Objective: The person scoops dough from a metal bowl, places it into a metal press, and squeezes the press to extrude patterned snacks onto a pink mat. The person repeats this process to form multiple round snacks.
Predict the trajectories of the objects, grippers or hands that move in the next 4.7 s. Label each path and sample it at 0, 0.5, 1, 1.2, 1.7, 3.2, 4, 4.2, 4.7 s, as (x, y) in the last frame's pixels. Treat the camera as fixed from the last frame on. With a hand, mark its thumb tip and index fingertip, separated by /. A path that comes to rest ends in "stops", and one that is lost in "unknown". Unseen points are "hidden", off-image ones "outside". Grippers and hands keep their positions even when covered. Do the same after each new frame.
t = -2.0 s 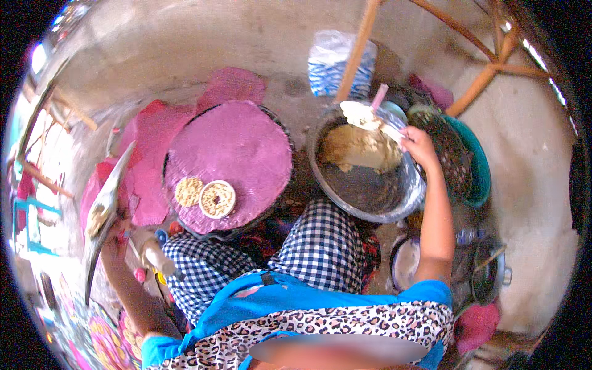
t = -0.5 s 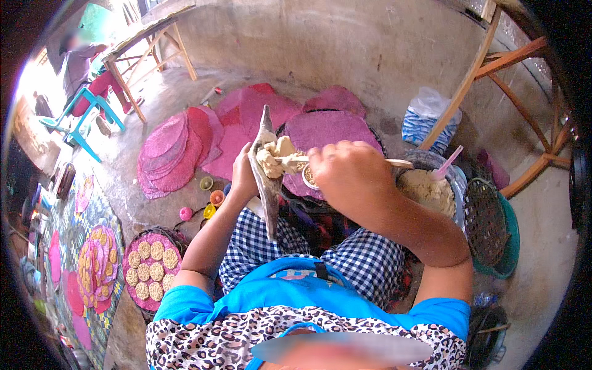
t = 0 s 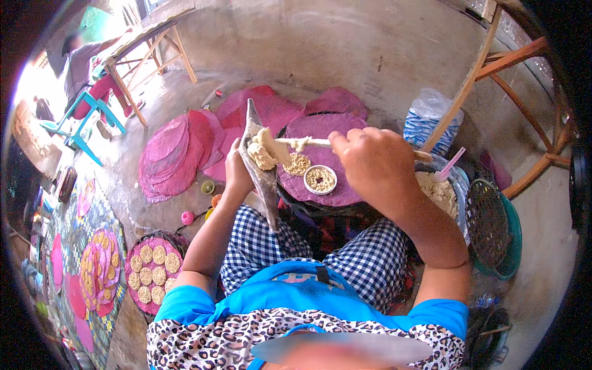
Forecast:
press body with red tube: (259, 165) (236, 146) (271, 156) (269, 156) (266, 158) (230, 105) (221, 98) (227, 108) (249, 130)
press plunger with white peg: hidden (247, 193) (261, 195) (259, 199) (258, 207) (267, 191) (298, 138) (301, 130) (305, 124)
flat wooden spatula: (322, 143) (318, 121) (303, 164) (309, 172) (313, 166) (319, 176) (323, 174) (324, 170) (314, 171)
left hand: (265, 158)/(257, 141) (250, 138)/(239, 126) (274, 147)/(264, 136) (274, 147)/(267, 136) (279, 146)/(282, 139) (255, 118)/(258, 105) (254, 83)/(250, 71) (261, 91)/(251, 76) (262, 110)/(266, 93)
right hand: (347, 148)/(347, 142) (353, 146)/(348, 135) (315, 175)/(318, 161) (323, 181)/(323, 172) (325, 178)/(327, 170) (352, 185)/(347, 173) (340, 196)/(339, 188) (336, 192)/(334, 186) (323, 196)/(320, 189)

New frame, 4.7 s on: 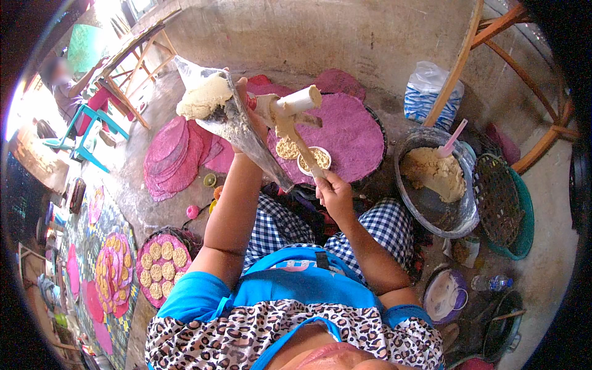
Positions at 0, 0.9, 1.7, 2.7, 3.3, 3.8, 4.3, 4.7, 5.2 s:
press body with red tube: (231, 118) (257, 121) (268, 137) (249, 113) (306, 136) (306, 148) (314, 156) (356, 144) (338, 159)
press plunger with white peg: (287, 105) hidden (254, 184) (281, 190) (375, 185) (331, 157) (335, 187) (390, 152) (367, 145)
flat wooden spatula: (306, 154) (332, 115) (319, 142) hidden (427, 205) (427, 205) hidden hidden hidden
left hand: (243, 98)/(243, 80) (267, 96)/(269, 78) (284, 129)/(287, 110) (228, 151)/(253, 122) (317, 141)/(315, 128) (298, 170)/(300, 152) (326, 172)/(322, 148) (329, 173)/(391, 212) (331, 178)/(376, 202)
right hand: (317, 179)/(314, 171) (350, 147)/(341, 144) (333, 156)/(334, 152) (435, 187)/(437, 187) (380, 152)/(362, 148) (328, 156)/(344, 117) (354, 131)/(351, 70) (393, 63)/(368, 52) (353, 93)/(345, 95)

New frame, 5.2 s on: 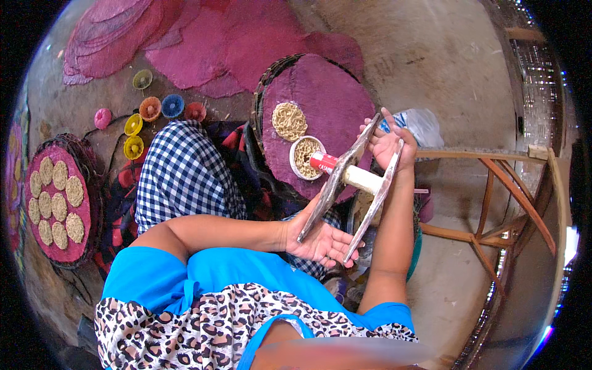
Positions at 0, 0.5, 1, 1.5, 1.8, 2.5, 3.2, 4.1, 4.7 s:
press body with red tube: (339, 173) (341, 186) (345, 169) (369, 158) (386, 181) (390, 209) (367, 244) (361, 261) (363, 259)
press plunger with white peg: (378, 188) (380, 201) (383, 176) (412, 188) (418, 227) (409, 256) (370, 274) (356, 287) (359, 286)
white ring mold: (308, 157) (308, 157) (308, 157) (308, 157) (308, 158) (337, 175) (274, 135) stops
round woven tray with pink mat: (314, 125) (314, 125) (314, 125) (314, 125) (314, 125) (314, 125) (314, 125) (314, 125) (294, 131)
left hand: (321, 188)/(360, 247) (323, 201)/(358, 262) (332, 184)/(375, 240) (346, 175)/(394, 242) (355, 192)/(391, 267) (363, 215)/(380, 284) (341, 231)/(337, 273) (270, 184)/(282, 182) (241, 163)/(249, 154)
right hand: (400, 127)/(383, 109) (414, 127)/(389, 118) (361, 160)/(351, 137) (330, 175)/(347, 153) (312, 174)/(342, 146) (322, 190)/(350, 159) (441, 267)/(445, 219) (405, 294)/(422, 264) (408, 290)/(425, 259)

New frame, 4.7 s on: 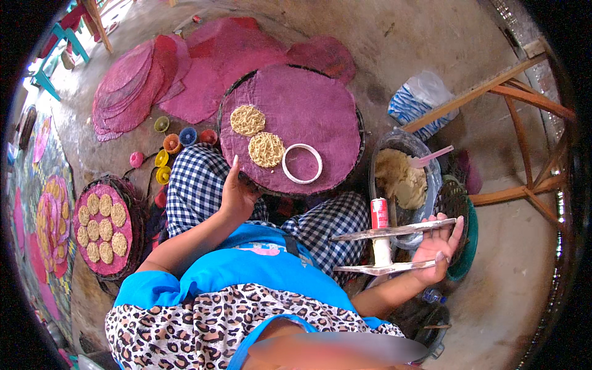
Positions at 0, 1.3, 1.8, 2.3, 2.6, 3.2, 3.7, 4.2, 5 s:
press body with red tube: (381, 231) (375, 180) (288, 129) (287, 129) (278, 115) (291, 117) (264, 116) (283, 101) (315, 123)
press plunger with white peg: (383, 265) (400, 220) (324, 118) (315, 107) (303, 94) (312, 103) (285, 98) (312, 95) (342, 133)
left hand: (237, 161)/(249, 156) (305, 149)/(326, 144) (283, 144)/(338, 175) (282, 138)/(324, 153) (274, 127)/(314, 144) (287, 132)/(325, 158) (281, 129)/(287, 152) (288, 127)/(324, 163) (308, 151)/(343, 204)
right hand: (443, 257)/(459, 216) (504, 176)/(481, 83) (314, 60)/(305, 59) (285, 55)/(294, 73) (276, 33)/(284, 58) (284, 40)/(293, 58) (298, 83)/(271, 93) (259, 151)/(270, 120) (253, 153)/(279, 111)

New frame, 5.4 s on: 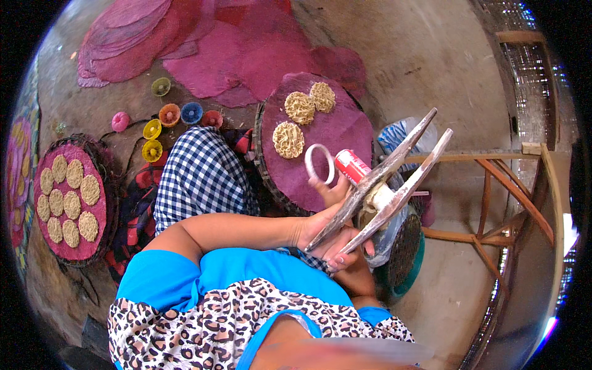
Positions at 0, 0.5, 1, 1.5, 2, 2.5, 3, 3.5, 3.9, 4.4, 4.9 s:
press body with red tube: (372, 182) (352, 194) (332, 185) (338, 173) (336, 178) (327, 175) (345, 185) (353, 188) (357, 189) (362, 195) (363, 197)
press plunger with white peg: (395, 200) (375, 204) (353, 180) (356, 171) (352, 177) (349, 164) (367, 181) (373, 190) (374, 195) (378, 200) (374, 206)
white ring mold: (320, 164) (306, 172) (306, 172) (306, 172) (306, 172) (306, 172) (306, 172) (306, 172) (309, 172) (327, 139) (319, 135)
left hand: (354, 198)/(374, 254) (345, 207)/(365, 253) (346, 204)/(350, 225) (346, 191)/(345, 213) (340, 199)/(338, 224) (342, 195)/(329, 221) (346, 208)/(334, 240) (347, 210)/(334, 245) (348, 215)/(333, 248) (348, 215)/(329, 249) (344, 203)/(330, 242)
right hand: (309, 179)/(345, 154) (407, 147)/(381, 125) (333, 118)/(341, 124) (343, 107)/(350, 113) (350, 101)/(355, 107) (318, 174)/(312, 165) (318, 182)/(329, 167) (314, 188)/(336, 164) (289, 187)/(325, 155) (311, 150)/(357, 124) (423, 181)/(396, 153)

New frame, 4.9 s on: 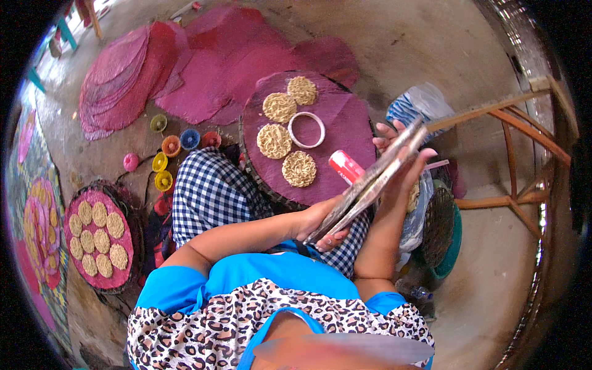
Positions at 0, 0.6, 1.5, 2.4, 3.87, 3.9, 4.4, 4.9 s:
press body with red tube: (364, 181) (344, 164) (330, 137) (201, 148) (129, 124) (128, 123) (120, 117) (126, 115)
press plunger with white peg: (377, 188) (359, 169) (396, 179) (246, 198) (181, 176) (179, 175) stops
flat wooden spatula: hidden (393, 222) (393, 222) (393, 222) (399, 206) (399, 206) (406, 200) (417, 197)
left hand: (345, 192)/(337, 235) (339, 175)/(344, 157) (359, 131)/(356, 125) (230, 134)/(221, 116) (153, 127)/(150, 110) (152, 127)/(150, 110) (152, 121)/(150, 105) (156, 115)/(155, 99)
right hand: (426, 148)/(392, 126) (397, 181)/(378, 155) (396, 196)/(374, 203) (301, 200)/(305, 190) (399, 209)/(399, 211) (400, 209)/(400, 210) (404, 202)/(403, 202) (396, 189)/(395, 190)

